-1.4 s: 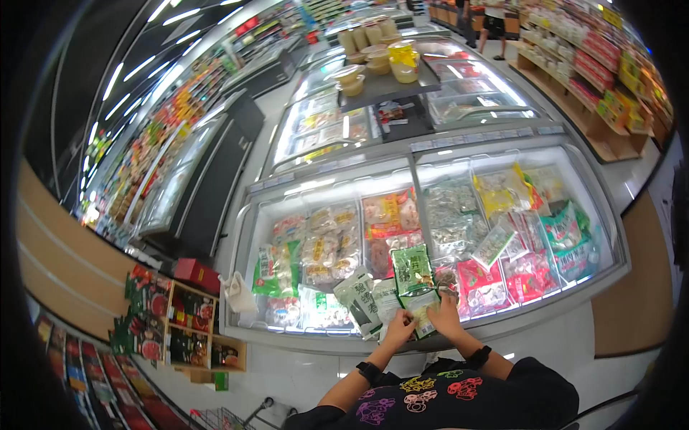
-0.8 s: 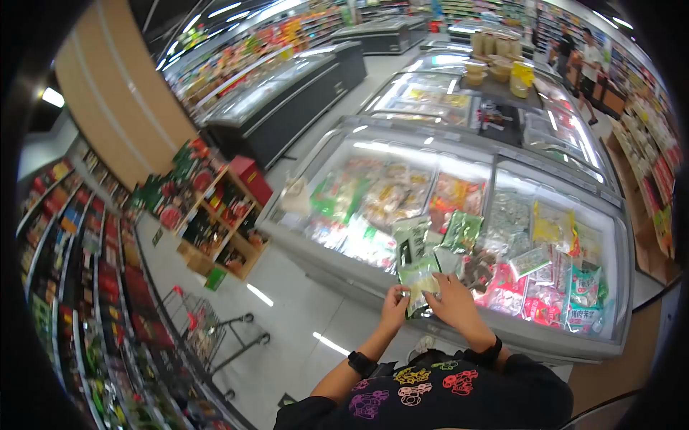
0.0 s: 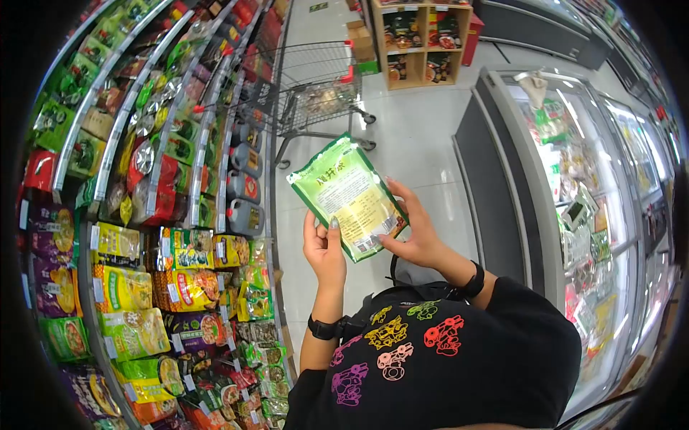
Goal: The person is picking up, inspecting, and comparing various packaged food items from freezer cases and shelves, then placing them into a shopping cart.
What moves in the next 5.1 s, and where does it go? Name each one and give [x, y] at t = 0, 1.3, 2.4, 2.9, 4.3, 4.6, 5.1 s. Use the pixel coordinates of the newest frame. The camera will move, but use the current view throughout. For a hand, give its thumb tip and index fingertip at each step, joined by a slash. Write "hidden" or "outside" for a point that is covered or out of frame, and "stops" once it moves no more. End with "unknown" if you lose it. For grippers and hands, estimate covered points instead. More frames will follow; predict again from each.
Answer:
green and yellow seasoning pouch: [348, 198] [340, 66] [327, 87] stops
left hand: [334, 224]/[316, 204] [287, 52]/[308, 47] [301, 70]/[310, 74] [337, 27]/[354, 28] [576, 171]/[580, 184] [584, 208]/[581, 216] [589, 233]/[587, 235]
right hand: [381, 237]/[392, 184] [325, 50]/[336, 41] [317, 70]/[320, 66] [359, 62]/[363, 58] [559, 217]/[563, 222] [583, 253]/[587, 262] [584, 249]/[591, 258]

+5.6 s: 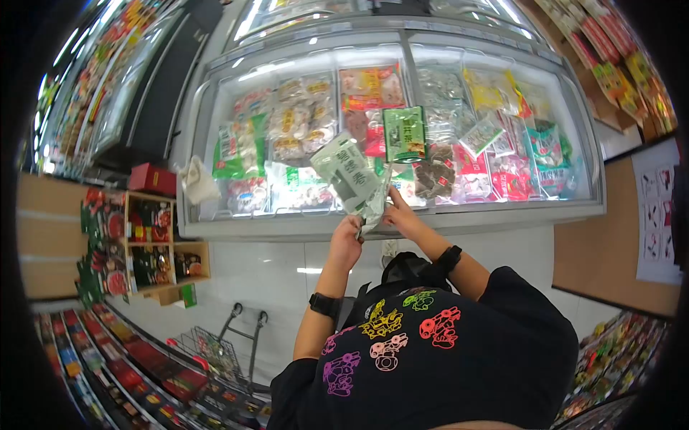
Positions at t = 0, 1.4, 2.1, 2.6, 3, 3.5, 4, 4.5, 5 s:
white seasoning pouch: [376, 201] [205, 413] [182, 405] [203, 400] [200, 398] [187, 423] hidden hidden hidden
left hand: [355, 230]/[355, 227] outside [195, 428]/[196, 428] [217, 405]/[219, 406] [212, 401]/[214, 401] [184, 417]/[187, 417] [225, 422]/[224, 417] [278, 380]/[275, 375] [316, 309]/[312, 301]
right hand: [383, 208]/[382, 188] [203, 406]/[209, 412] [181, 396]/[186, 397] [208, 393]/[211, 391] [208, 387]/[209, 380] [200, 396]/[197, 391] [257, 396]/[255, 391] [322, 362]/[322, 356] [367, 295]/[368, 291]

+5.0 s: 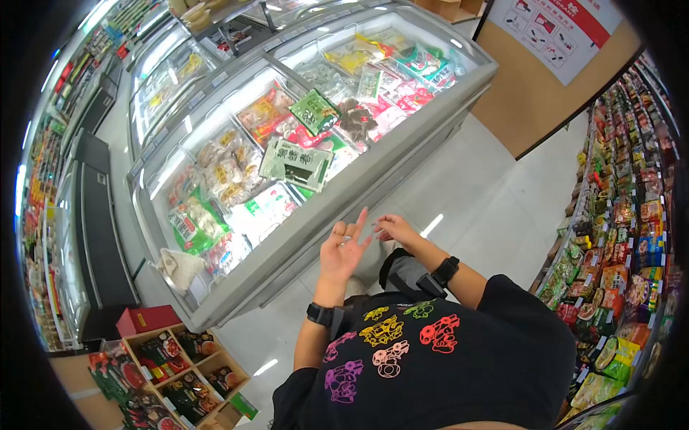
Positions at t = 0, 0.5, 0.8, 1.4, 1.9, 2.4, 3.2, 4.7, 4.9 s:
clear bag of brown spice sachets: [357, 118] [357, 118] [355, 116] [359, 100] [318, 115] [270, 297] outside outside outside
left hand: [346, 240]/[339, 240] [334, 143]/[332, 145] [333, 136]/[333, 140] [348, 118]/[344, 119] [310, 167]/[309, 170] [308, 357]/[306, 355] outside outside outside
right hand: [378, 223]/[376, 224] [375, 110]/[374, 109] [367, 103]/[369, 100] [368, 86]/[371, 94] [339, 100]/[342, 96] [258, 276]/[247, 266] outside outside outside

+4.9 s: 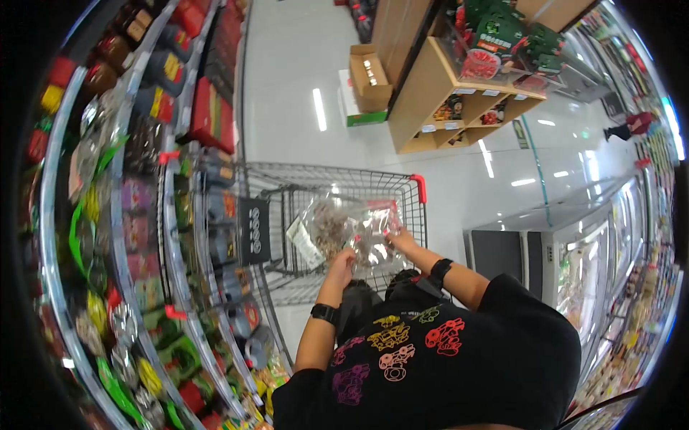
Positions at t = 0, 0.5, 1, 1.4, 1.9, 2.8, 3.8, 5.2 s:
white and dark green rosemary pouch: [557, 349] [557, 349] [557, 349] [557, 349] [557, 349] [557, 350] [564, 389] [476, 386]
left hand: [352, 255]/[350, 257] [367, 250]/[368, 252] [475, 354]/[473, 355] [477, 395]/[473, 393] [519, 387]/[516, 386] [554, 359]/[552, 349] [549, 422]/[560, 410] [467, 415]/[465, 401]
right hand: [386, 236]/[394, 229] [385, 243]/[391, 227] [483, 358]/[484, 353] [475, 409]/[474, 405] [510, 400]/[509, 398] [554, 368]/[558, 364] [561, 400]/[560, 397] [481, 389]/[460, 401]

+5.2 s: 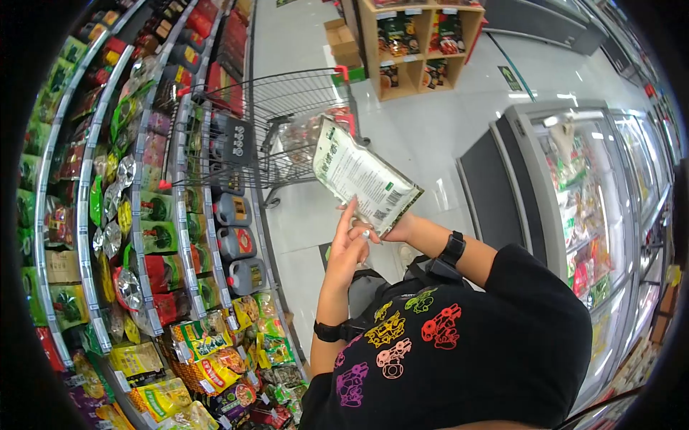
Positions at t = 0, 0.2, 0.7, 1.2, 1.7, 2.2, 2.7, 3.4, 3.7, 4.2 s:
white and dark green rosemary pouch: [363, 177] [313, 172] [251, 170] [260, 126] [285, 119] [278, 107] stops
left hand: [363, 236]/[353, 202] [294, 201]/[301, 187] [235, 179]/[236, 179] [251, 140]/[248, 139] [280, 134]/[283, 138] [279, 134]/[283, 138] [290, 124]/[296, 125] [398, 291]/[392, 298] [436, 313]/[430, 319] [525, 295]/[518, 297]
right hand: [375, 187]/[344, 200] [317, 177]/[305, 188] [265, 174]/[279, 168] [271, 128]/[276, 133] [292, 119]/[305, 116] [299, 123]/[307, 114] [304, 126]/[308, 118] [405, 314]/[409, 311] [419, 331]/[419, 328] [513, 331]/[511, 329]

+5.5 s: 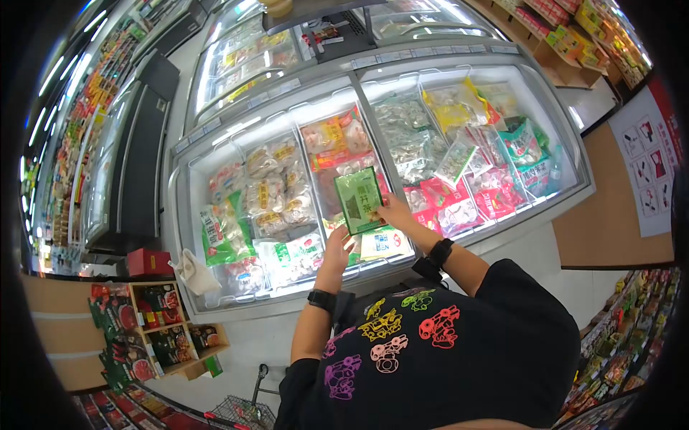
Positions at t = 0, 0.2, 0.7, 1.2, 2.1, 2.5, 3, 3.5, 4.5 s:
green seasoning pouch with dark border: [362, 200] [356, 203] [257, 284] outside outside outside outside outside outside
left hand: [341, 228]/[345, 225] [349, 231]/[348, 226] [299, 319]/[276, 307] outside outside outside outside outside outside
right hand: [376, 209]/[381, 199] [367, 211]/[374, 195] [285, 295]/[275, 279] [224, 422]/outside outside outside outside outside outside

